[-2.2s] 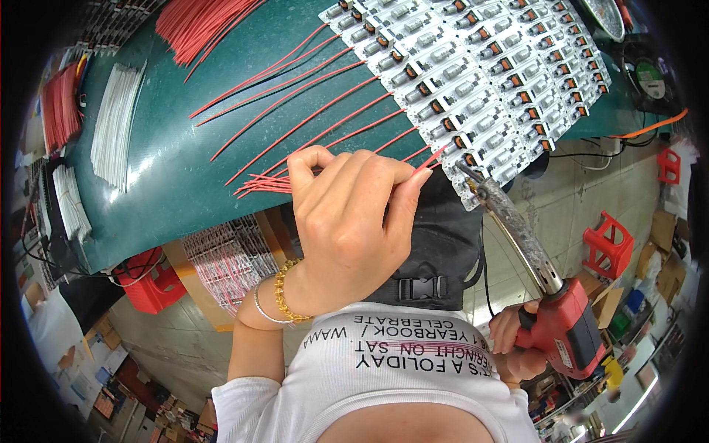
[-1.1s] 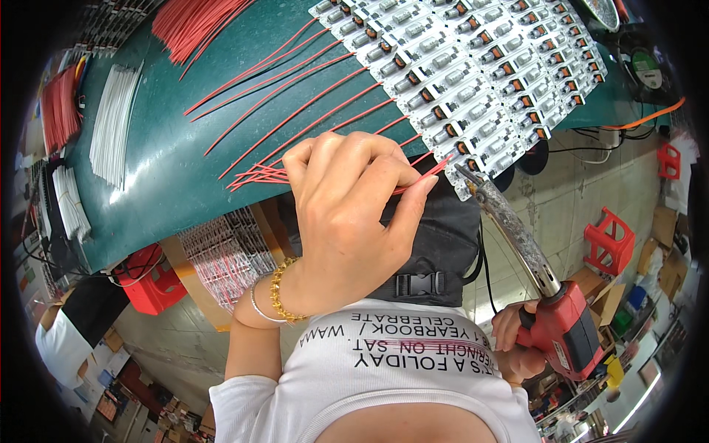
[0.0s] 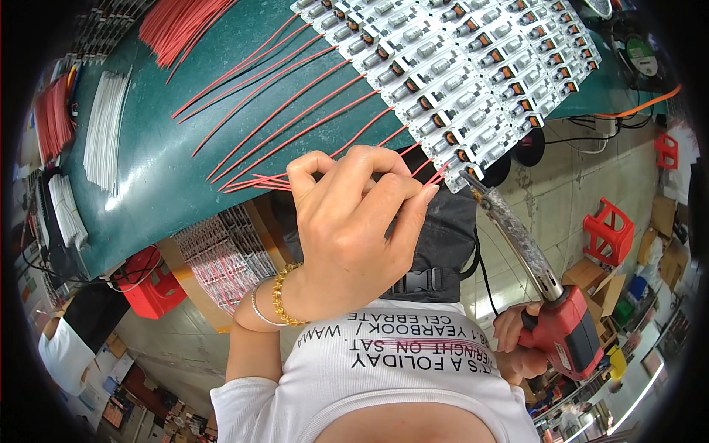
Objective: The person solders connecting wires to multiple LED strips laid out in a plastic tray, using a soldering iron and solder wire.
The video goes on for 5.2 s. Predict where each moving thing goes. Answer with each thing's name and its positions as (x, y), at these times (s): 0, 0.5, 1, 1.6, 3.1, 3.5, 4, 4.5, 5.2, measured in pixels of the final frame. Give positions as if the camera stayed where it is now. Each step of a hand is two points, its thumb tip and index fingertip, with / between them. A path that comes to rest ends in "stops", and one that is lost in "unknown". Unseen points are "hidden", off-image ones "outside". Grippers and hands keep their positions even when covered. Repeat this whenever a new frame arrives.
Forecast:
red soldering gun: (557, 310) (559, 310) (552, 315) (551, 314) (544, 294) (544, 299) (579, 275) (605, 188) (609, 146)
small bunch of red wires: (338, 186) (344, 187) (361, 199) (368, 202) (353, 184) (353, 182) (334, 177) (204, 3) hidden
left hand: (417, 193)/(412, 196) (414, 196)/(413, 194) (426, 208)/(419, 204) (429, 203)/(423, 206) (407, 173)/(400, 183) (405, 175)/(400, 183) (390, 177)/(383, 184) outside (108, 111)/(108, 115)
right hand: (537, 374)/(524, 304) (527, 382)/(523, 303) (536, 379)/(524, 309) (536, 377)/(525, 301) (528, 350)/(517, 296) (524, 360)/(516, 294) (557, 351)/(540, 265) (601, 261)/(568, 186) (613, 204)/(582, 150)

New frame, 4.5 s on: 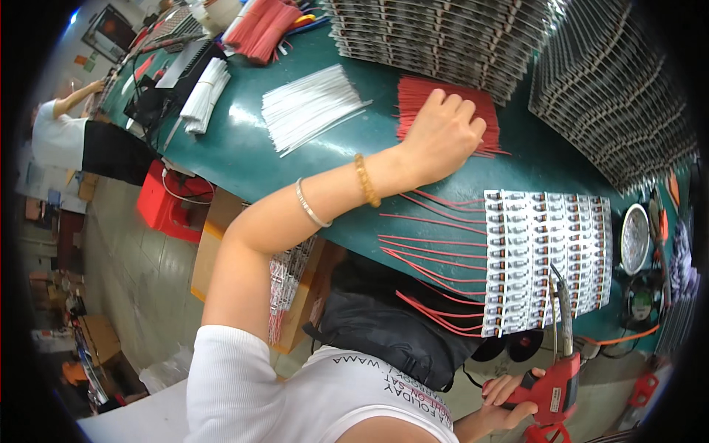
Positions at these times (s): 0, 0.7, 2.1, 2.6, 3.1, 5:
red soldering gun: (559, 372) (575, 352) (540, 305) (533, 316) (534, 303) (541, 336)
small bunch of white wires: hidden (320, 103) (451, 184) (453, 188) hidden (453, 204)
left hand: (466, 136)/(459, 131) (327, 98)/(322, 100) (460, 187)/(446, 189) (460, 192)/(449, 191) unknown
right hand: (536, 411)/(538, 365) (560, 384)/(558, 349) (515, 358)/(505, 319) (503, 359)/(503, 327) (505, 346)/(501, 317) (516, 386)/(510, 333)

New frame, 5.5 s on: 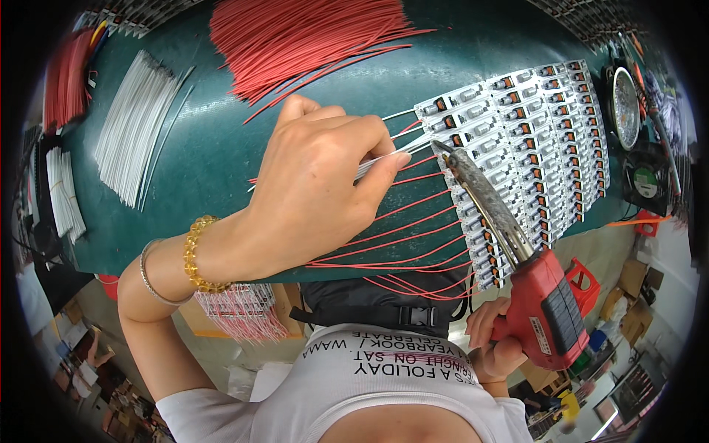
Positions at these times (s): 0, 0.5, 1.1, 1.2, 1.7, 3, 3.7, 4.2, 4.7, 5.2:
red soldering gun: (535, 279) (550, 288) (528, 294) (540, 298) (549, 302) (551, 315) (536, 317) (539, 320) (541, 321) hidden
small bunch of white wires: (371, 165) (368, 149) (377, 181) (377, 179) (384, 166) (383, 211) (376, 222) (375, 222) (375, 221) (383, 232)
left hand: (393, 161)/(374, 165) (395, 152)/(380, 153) (403, 179)/(384, 179) (404, 179)/(385, 179) (407, 176)/(396, 169) (396, 207)/(389, 210) (414, 204)/(407, 209) (414, 202)/(406, 209) (415, 202)/(405, 209) (422, 216)/(420, 219)
right hand: (514, 359)/(498, 284) (530, 368)/(514, 280) (504, 370)/(496, 296) (500, 372)/(497, 296) (526, 374)/(511, 288) (525, 382)/(514, 298) (507, 381)/(497, 316) (500, 386)/(500, 313) (507, 386)/(503, 310) unknown

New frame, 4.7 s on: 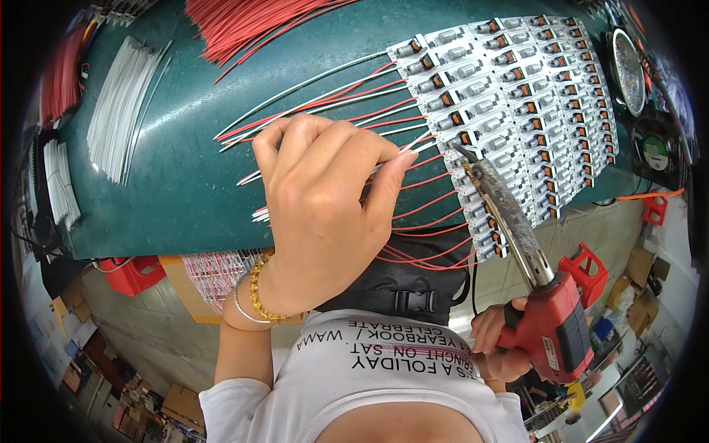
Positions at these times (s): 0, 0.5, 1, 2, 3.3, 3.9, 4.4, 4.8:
red soldering gun: (551, 299) hidden hidden (547, 318) (541, 326) (534, 329) (549, 326) (567, 286)
small bunch of white wires: (352, 177) (363, 191) (361, 190) (366, 204) hidden (383, 228) (378, 228) hidden
left hand: (397, 156)/(384, 162) (407, 173)/(403, 174) (406, 173)/(403, 171) (421, 189)/(412, 194) unknown

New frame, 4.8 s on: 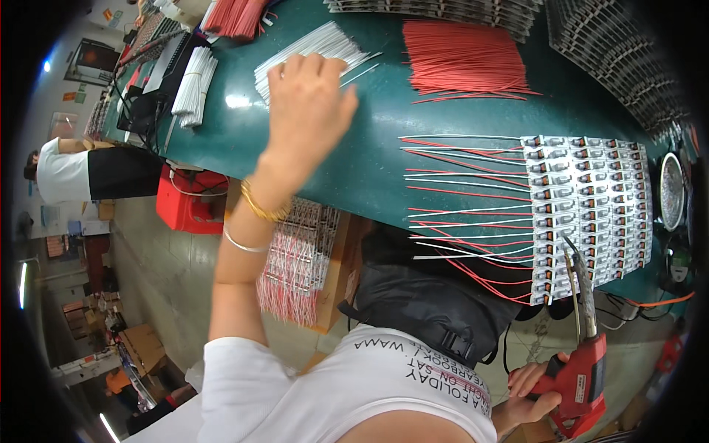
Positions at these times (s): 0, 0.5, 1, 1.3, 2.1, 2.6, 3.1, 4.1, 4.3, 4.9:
red soldering gun: (584, 352) (582, 352) (571, 379) (549, 392) (550, 401) (541, 407) stops
small bunch of white wires: hidden (327, 53) (482, 236) (485, 268) (486, 269) (483, 282) (482, 282) (490, 297) stops
left hand: (352, 93)/(349, 75) (323, 61)/(314, 60) (476, 229)/(470, 228) (500, 267)/(492, 268) (500, 267)/(492, 271) (498, 282)/(488, 285) (498, 282)/(487, 285) (501, 295)/(499, 294) stops
right hand: (560, 401)/(567, 344) (556, 395)/(562, 343) (538, 427)/(549, 367) (519, 438)/(531, 380) outside/(525, 391) outside/(518, 399) outside/(517, 400) outside/(522, 402) outside/(522, 404) outside/(523, 399)

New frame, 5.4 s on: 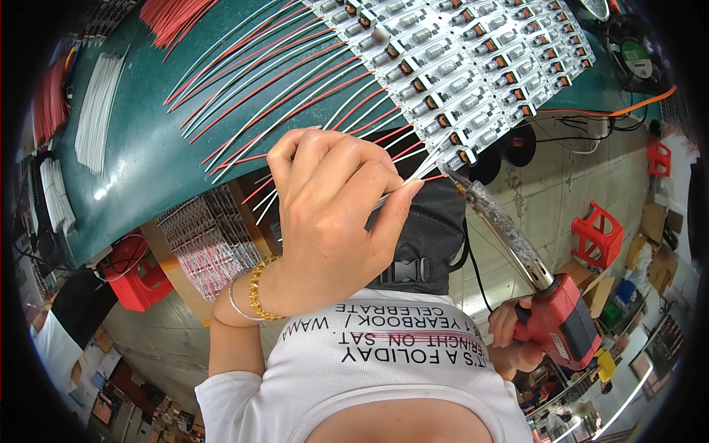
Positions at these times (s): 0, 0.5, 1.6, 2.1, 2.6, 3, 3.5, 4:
red soldering gun: (553, 300) (567, 293) (627, 128) (549, 37) (565, 53) (575, 64) (554, 69) (571, 79)
small bunch of white wires: (382, 199) (367, 168) outside outside outside outside outside outside
left hand: (398, 185)/(388, 191) (385, 170)/(373, 168) outside outside outside outside outside outside
right hand: (530, 377)/(510, 293) (547, 362)/(533, 282) (646, 260)/(604, 130) (596, 101)/(531, 82) (596, 124)/(536, 88) (614, 139)/(541, 96) (591, 148)/(532, 111) (598, 158)/(536, 104)

